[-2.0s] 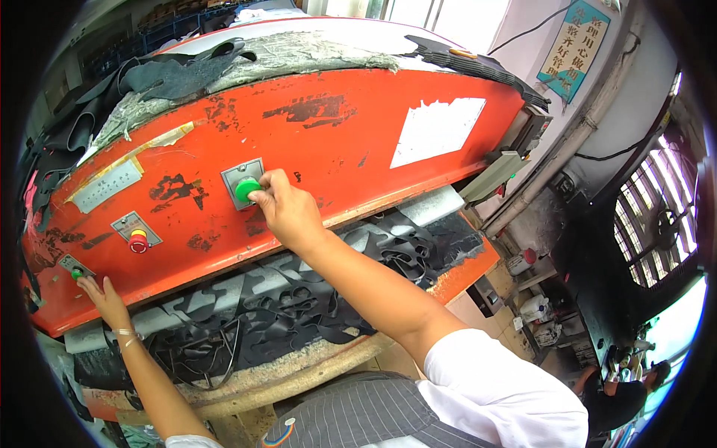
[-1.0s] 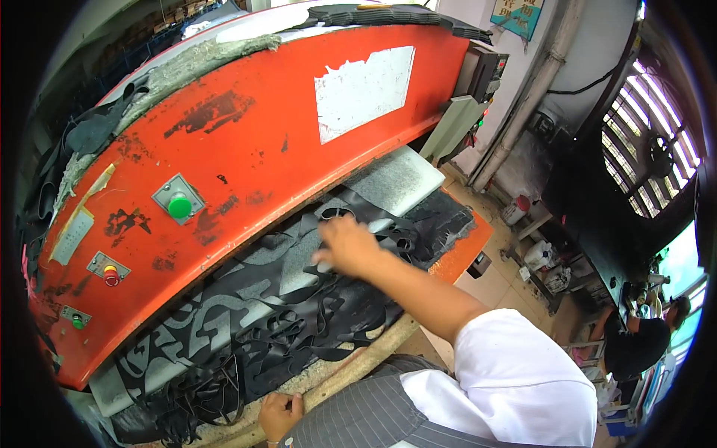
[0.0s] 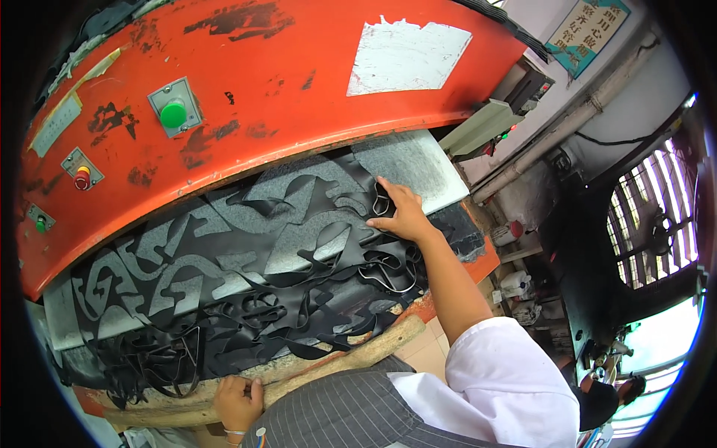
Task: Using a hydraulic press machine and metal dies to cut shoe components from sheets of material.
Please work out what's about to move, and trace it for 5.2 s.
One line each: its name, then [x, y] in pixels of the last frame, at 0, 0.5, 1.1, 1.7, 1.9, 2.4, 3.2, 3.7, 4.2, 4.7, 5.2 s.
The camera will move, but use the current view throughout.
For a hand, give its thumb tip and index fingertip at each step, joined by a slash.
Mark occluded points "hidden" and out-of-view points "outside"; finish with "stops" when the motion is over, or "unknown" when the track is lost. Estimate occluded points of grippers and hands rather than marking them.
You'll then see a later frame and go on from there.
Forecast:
small curved metal cutting die: [381, 199] [378, 201] [378, 201] [378, 201] [378, 201] [406, 191] [359, 170] [359, 166] [367, 170] [376, 173] [385, 177]
sliding press table with white board and wooden handle: [263, 291] [254, 298] [254, 298] [257, 282] [253, 280] [266, 290] [253, 297] [253, 297] [253, 297] [251, 301] [250, 319]
left hand: [256, 383]/[249, 389] [214, 373]/[211, 368] [100, 341]/[88, 331] [248, 389]/[245, 387] [249, 388]/[244, 393] [251, 379]/[245, 383] stops
right hand: [369, 227]/[380, 179] [370, 227]/[386, 173] [232, 304]/[247, 265] [316, 366]/[310, 353] [320, 302]/[336, 282] [398, 202]/[401, 197] [359, 183]/[370, 160] [360, 181]/[371, 159] [162, 197]/[185, 151] [250, 315]/[253, 296] [380, 176]/[399, 166]

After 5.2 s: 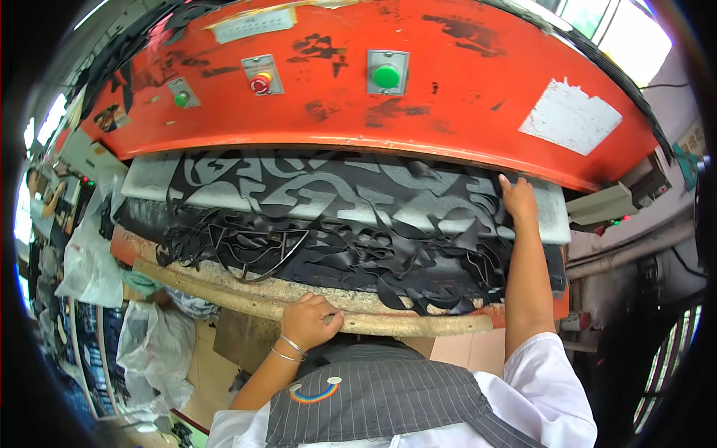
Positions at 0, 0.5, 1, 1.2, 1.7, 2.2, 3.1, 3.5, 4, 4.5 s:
small curved metal cutting die: [507, 179] [506, 166] [391, 176] [391, 178] [373, 171] [387, 167] [406, 161] [358, 162] [347, 165] hidden
sliding press table with white board and wooden handle: [336, 246] [327, 236] [327, 236] [327, 236] [327, 236] [313, 237] [336, 257] stops
left hand: [339, 313]/[334, 314] [314, 272]/[314, 270] [380, 189]/[381, 180] [379, 190]/[380, 180] [183, 107]/[194, 110] [265, 306]/[259, 305] [252, 243]/[255, 243] [337, 169]/[337, 161] [308, 150]/[310, 145] [179, 113]/[178, 129]
right hand: [503, 178]/[519, 180] [505, 168]/[510, 170] [404, 203]/[411, 177] [406, 203]/[411, 179] [391, 126]/[416, 106] [403, 189]/[415, 192] [399, 169]/[411, 162] [363, 181]/[370, 156] [357, 177]/[379, 139] [385, 89]/[401, 94]

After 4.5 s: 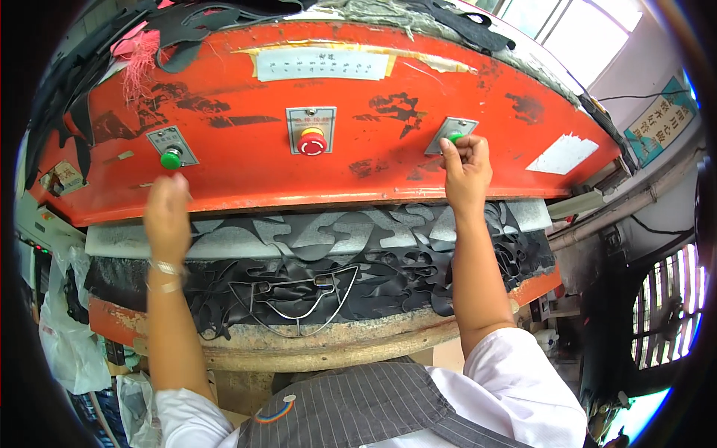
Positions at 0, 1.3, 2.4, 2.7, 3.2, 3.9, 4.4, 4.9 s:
small curved metal cutting die: hidden [267, 208] hidden hidden hidden [186, 260] [167, 251] [163, 252]
sliding press table with white board and wooden handle: [330, 274] [330, 274] [330, 274] [330, 274] [233, 294] stops
left hand: [179, 180]/[180, 199] [173, 240]/[171, 231] [180, 254]/[179, 240] [209, 239]/[205, 243] [192, 347]/[191, 348] [172, 278]/[170, 265] [166, 269]/[157, 251] [157, 266]/[149, 249]
right hand: [444, 140]/[457, 144] [265, 223]/[275, 205] [381, 192]/[422, 175] [529, 185]/[551, 192] [198, 258]/[205, 229] [190, 269]/[184, 254] [181, 270]/[162, 234] [180, 282]/[167, 234]

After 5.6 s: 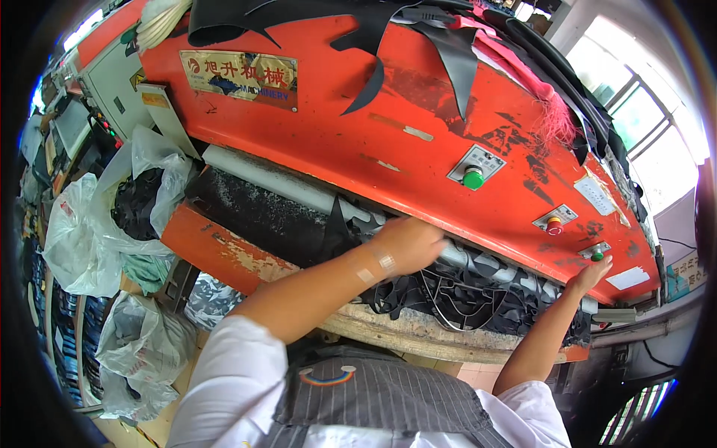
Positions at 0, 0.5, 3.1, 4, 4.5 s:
black leather-like sheet: [459, 260] [459, 260] [459, 260] [480, 219] [479, 220]
sliding press table with white board and wooden handle: [375, 269] [391, 261] [413, 267] stops
left hand: [441, 246]/[431, 244] [346, 298]/[334, 300] [239, 403]/[238, 398] [378, 128]/[364, 131] [355, 154]/[335, 162]
right hand: [613, 257]/[610, 260] [341, 224]/[346, 206] [517, 162]/[515, 149] [536, 230]/[538, 227] [534, 259]/[536, 255]

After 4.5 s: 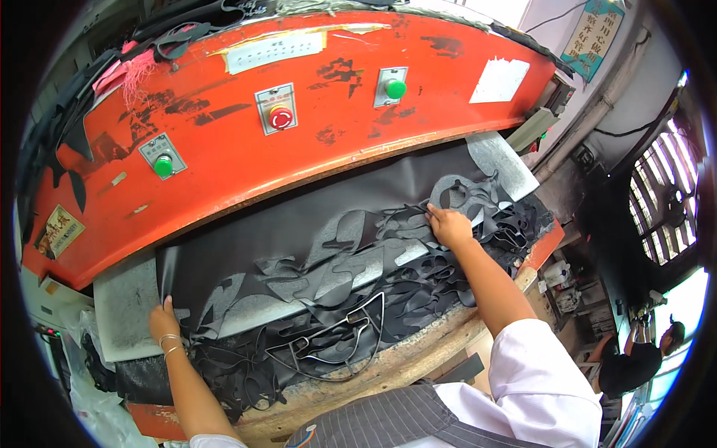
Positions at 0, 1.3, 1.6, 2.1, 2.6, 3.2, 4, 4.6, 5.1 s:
large arch-shaped metal cutting die: [330, 342] [330, 342] [330, 342] [330, 342] [330, 342] [366, 380] [227, 287] [222, 291] [215, 296]
black leather-like sheet: [325, 241] [332, 231] [332, 231] [331, 228] [321, 260] stops
left hand: [166, 296]/[164, 312] [300, 325]/[287, 303] [293, 320]/[297, 314] [350, 290]/[333, 265] [308, 302]/[286, 277] [219, 400]/[205, 377] [189, 313]/[182, 305] [173, 294]/[172, 287] [172, 297]/[171, 290]
right hand: [429, 216]/[429, 208] [467, 213]/[484, 193] [435, 260]/[426, 235] [475, 250]/[477, 220] [449, 320]/[447, 298] [389, 418]/[376, 391] [239, 327]/[223, 303] [249, 316]/[248, 296] [246, 317]/[247, 300]

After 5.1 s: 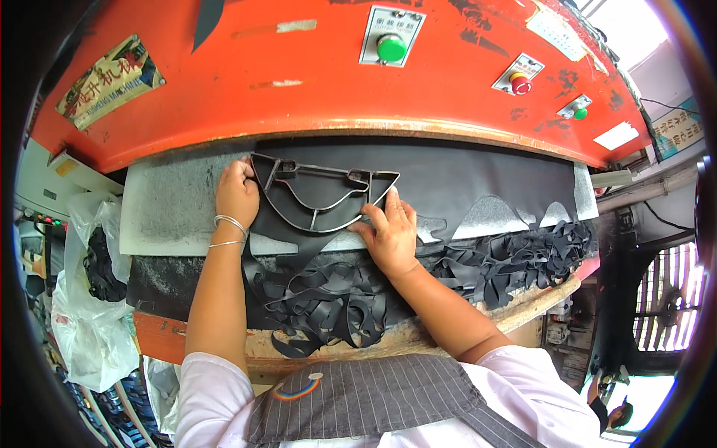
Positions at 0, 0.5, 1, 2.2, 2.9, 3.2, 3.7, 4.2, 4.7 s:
large arch-shaped metal cutting die: [320, 193] [344, 227] hidden [336, 220] [380, 175] [375, 175] stops
left hand: [245, 182]/[247, 173] [315, 220]/[310, 210] [455, 245]/[432, 263] [319, 254]/[308, 242] [313, 207]/[300, 183] [299, 206]/[291, 193] [290, 203]/[284, 198] stops
right hand: [353, 227]/[366, 207] [617, 190]/[608, 173] [617, 191]/[619, 177] [292, 226]/[283, 222] [415, 163]/[417, 159] [415, 180]/[420, 160] [415, 220]/[431, 178] [422, 229]/[435, 182] [423, 221]/[435, 181]

